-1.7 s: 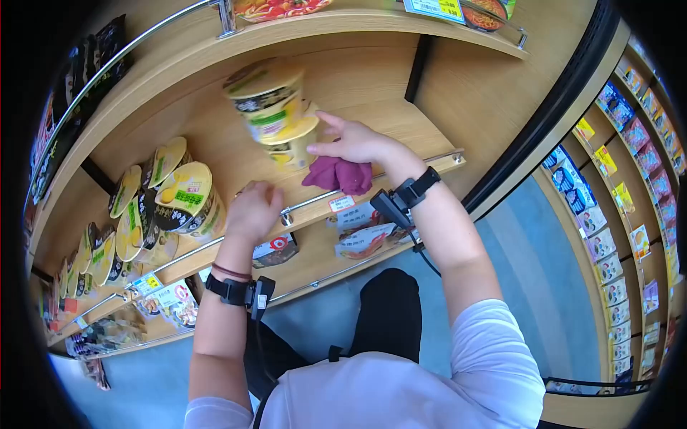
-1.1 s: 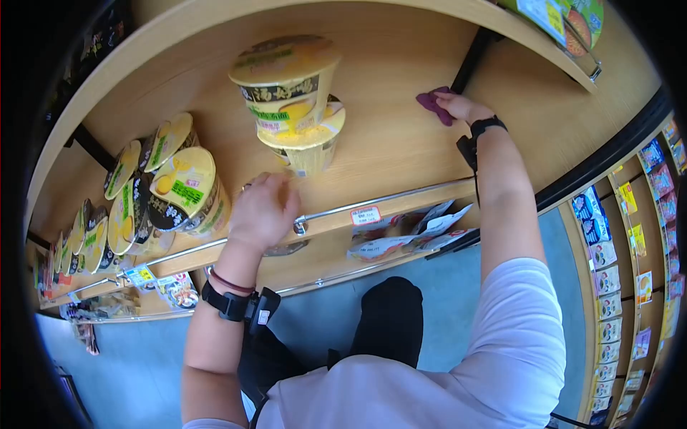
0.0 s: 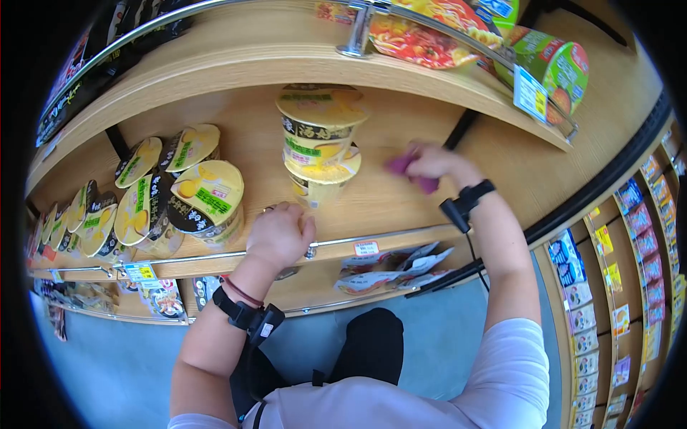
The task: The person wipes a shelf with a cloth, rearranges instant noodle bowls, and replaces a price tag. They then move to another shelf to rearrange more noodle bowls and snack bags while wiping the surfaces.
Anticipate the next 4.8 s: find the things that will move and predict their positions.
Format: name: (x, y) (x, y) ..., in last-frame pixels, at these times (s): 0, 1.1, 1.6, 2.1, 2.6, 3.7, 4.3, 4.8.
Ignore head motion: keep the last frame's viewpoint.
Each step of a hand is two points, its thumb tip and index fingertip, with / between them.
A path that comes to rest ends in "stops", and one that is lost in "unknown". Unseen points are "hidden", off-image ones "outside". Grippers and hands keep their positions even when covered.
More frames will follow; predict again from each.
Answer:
purple cloth: (413, 169) (447, 121) (375, 115) (426, 144) (465, 169) (446, 272) (324, 308) (299, 301)
left hand: (308, 220)/(297, 221) (308, 221)/(300, 223) (308, 221)/(300, 221) (309, 222)/(300, 223) (308, 220)/(299, 222) (314, 227)/(302, 223) (304, 298)/(314, 293) (283, 299)/(276, 290)
right hand: (410, 174)/(408, 164) (435, 119)/(451, 116) (380, 111)/(384, 101) (495, 130)/(498, 116) (471, 180)/(470, 172) (458, 258)/(455, 253) (348, 297)/(327, 293) (315, 309)/(317, 301)

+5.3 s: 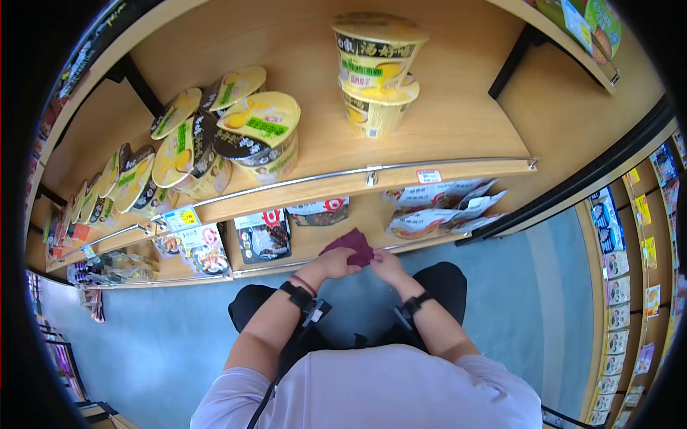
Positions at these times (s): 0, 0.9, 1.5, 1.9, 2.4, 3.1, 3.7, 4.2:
yellow noodle bowl: (377, 51) (401, 44) (509, 125) (515, 126) stops
yellow noodle bowl: (378, 108) (379, 110) (372, 98) (381, 101) (395, 109) (427, 117) (455, 121) (460, 121)
left hand: (358, 270)/(357, 252) (350, 45)/(348, 56) (348, 72)/(347, 63) (357, 74)/(358, 65) (371, 76)/(375, 70) (400, 94)/(406, 97) (445, 109)/(438, 115) (465, 124)/(436, 116)
right hand: (371, 261)/(375, 251) (393, 49)/(450, 33) (507, 137)/(535, 126) (522, 143)/(542, 118) (512, 136)/(523, 120) (449, 116)/(470, 104) (493, 122)/(489, 121) (511, 137)/(529, 126)

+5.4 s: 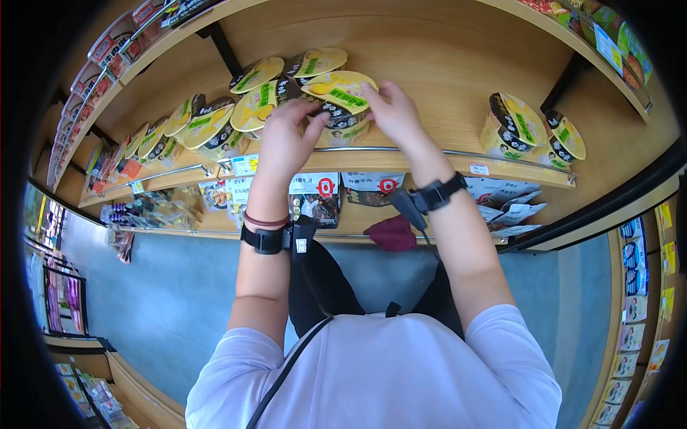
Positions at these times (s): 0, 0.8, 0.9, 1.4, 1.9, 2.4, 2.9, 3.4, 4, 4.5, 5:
yellow noodle bowl: (341, 104) (445, 112) stops
yellow noodle bowl: (261, 109) (261, 109) (261, 109) (273, 111) (295, 108) (363, 106) (363, 105) (357, 107) stops
yellow noodle bowl: (209, 128) (209, 128) (209, 128) (209, 128) (209, 128) (209, 128) (209, 128) (214, 129) (233, 121) (269, 115) (270, 116)
left hand: (323, 117)/(317, 105) (428, 122)/(430, 112) (428, 122)/(430, 112) (248, 103)/(240, 103) (261, 111)/(256, 103) (325, 90)/(330, 82) (320, 93)/(325, 90) (220, 136)/(197, 122) (226, 146)/(211, 122) (260, 137)/(251, 106) (255, 164)/(239, 154)
right hand: (362, 91)/(376, 85) (470, 118)/(468, 113) (469, 120)/(467, 114) (323, 122)/(331, 101) (312, 110)/(328, 96) (363, 139)/(389, 117) (355, 146)/(388, 117) (292, 69)/(307, 47) (240, 120)/(257, 98) (256, 153)/(285, 115) (288, 177)/(289, 142)

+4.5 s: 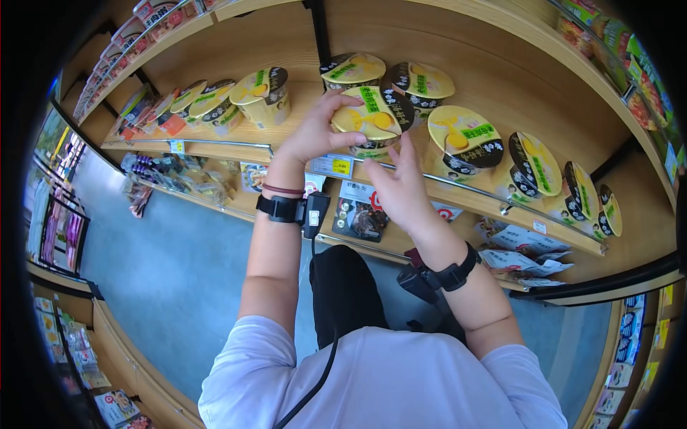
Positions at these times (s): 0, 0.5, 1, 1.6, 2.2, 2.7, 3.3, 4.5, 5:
yellow noodle bowl: (261, 97) (261, 97) (261, 97) (261, 97) (261, 97) hidden hidden (238, 89) (236, 98)
left hand: (364, 142)/(358, 103) (344, 167)/(324, 150) (337, 152)/(325, 156) (337, 152)/(326, 156) (337, 157)/(320, 156) (305, 167)/(319, 144) (310, 158)/(318, 153) (193, 150)/(196, 141) (224, 133)/(223, 123)
right hand: (366, 160)/(398, 128) (382, 193)/(395, 157) (391, 188)/(390, 160) (388, 186)/(389, 159) (385, 198)/(384, 157) (379, 210)/(385, 155) (379, 218)/(391, 158) (263, 88)/(274, 102) (315, 104)/(321, 109)

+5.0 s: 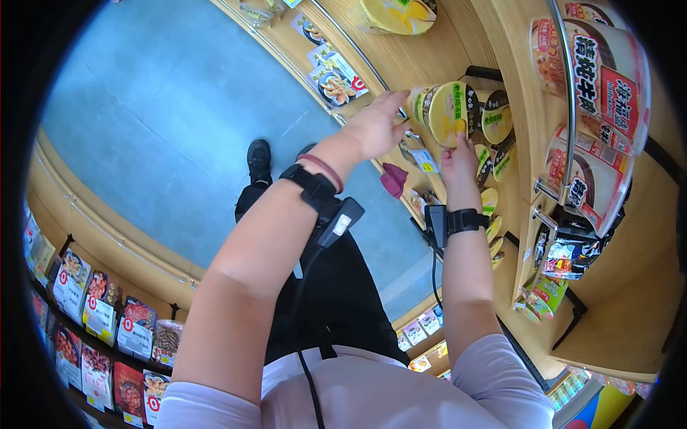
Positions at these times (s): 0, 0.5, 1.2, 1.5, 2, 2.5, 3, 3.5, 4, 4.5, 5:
yellow noodle bowl: (505, 158) (505, 158) (505, 158) (505, 158) (505, 158) (505, 158) (505, 158) (505, 158) (505, 158) (497, 157) (504, 144)
yellow noodle bowl: (495, 116) (497, 112) (491, 109) (520, 118) (496, 89) (455, 54) (442, 54) (420, 60) stops
yellow noodle bowl: (399, 13) (399, 13) (399, 13) (399, 13) (399, 13) outside outside outside stops
left hand: (406, 123)/(405, 90) (432, 118)/(430, 92) (425, 123)/(425, 95) (425, 122)/(426, 94) (413, 89)/(393, 65) (378, 7)/outside outside (399, 56)/(386, 35) (394, 65)/(364, 44) (393, 133)/(380, 123) (385, 144)/(376, 134)
right hand: (461, 130)/(458, 130) (500, 109)/(504, 115) (506, 119)/(508, 115) (529, 144)/(526, 139) (512, 118)/(513, 117) (477, 78)/(481, 82) (469, 73)/(472, 74) (443, 78)/(450, 71) (479, 106)/(491, 103) (512, 159)/(505, 169) (512, 152)/(518, 151)

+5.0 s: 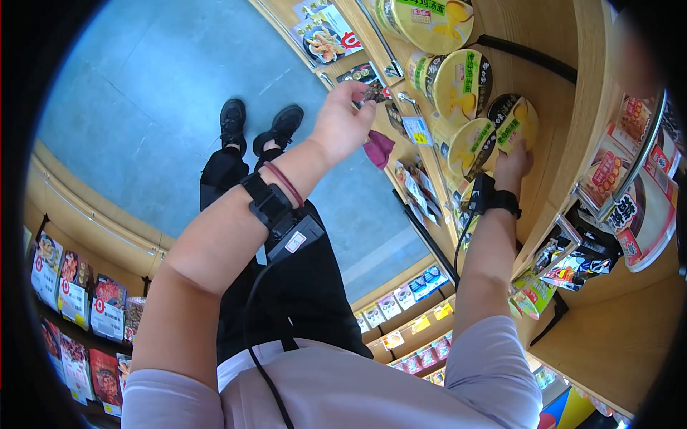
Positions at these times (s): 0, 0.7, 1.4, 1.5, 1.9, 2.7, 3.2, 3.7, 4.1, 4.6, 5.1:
yellow noodle bowl: (512, 125) (497, 144) (146, 39) (110, 47) hidden hidden hidden hidden hidden hidden hidden
left hand: (374, 105)/(364, 92) (450, 154)/(429, 86) (110, 65)/(140, 41) (81, 72)/(114, 45) unknown
right hand: (520, 136)/(526, 136) (508, 184)/(510, 174) outside outside unknown

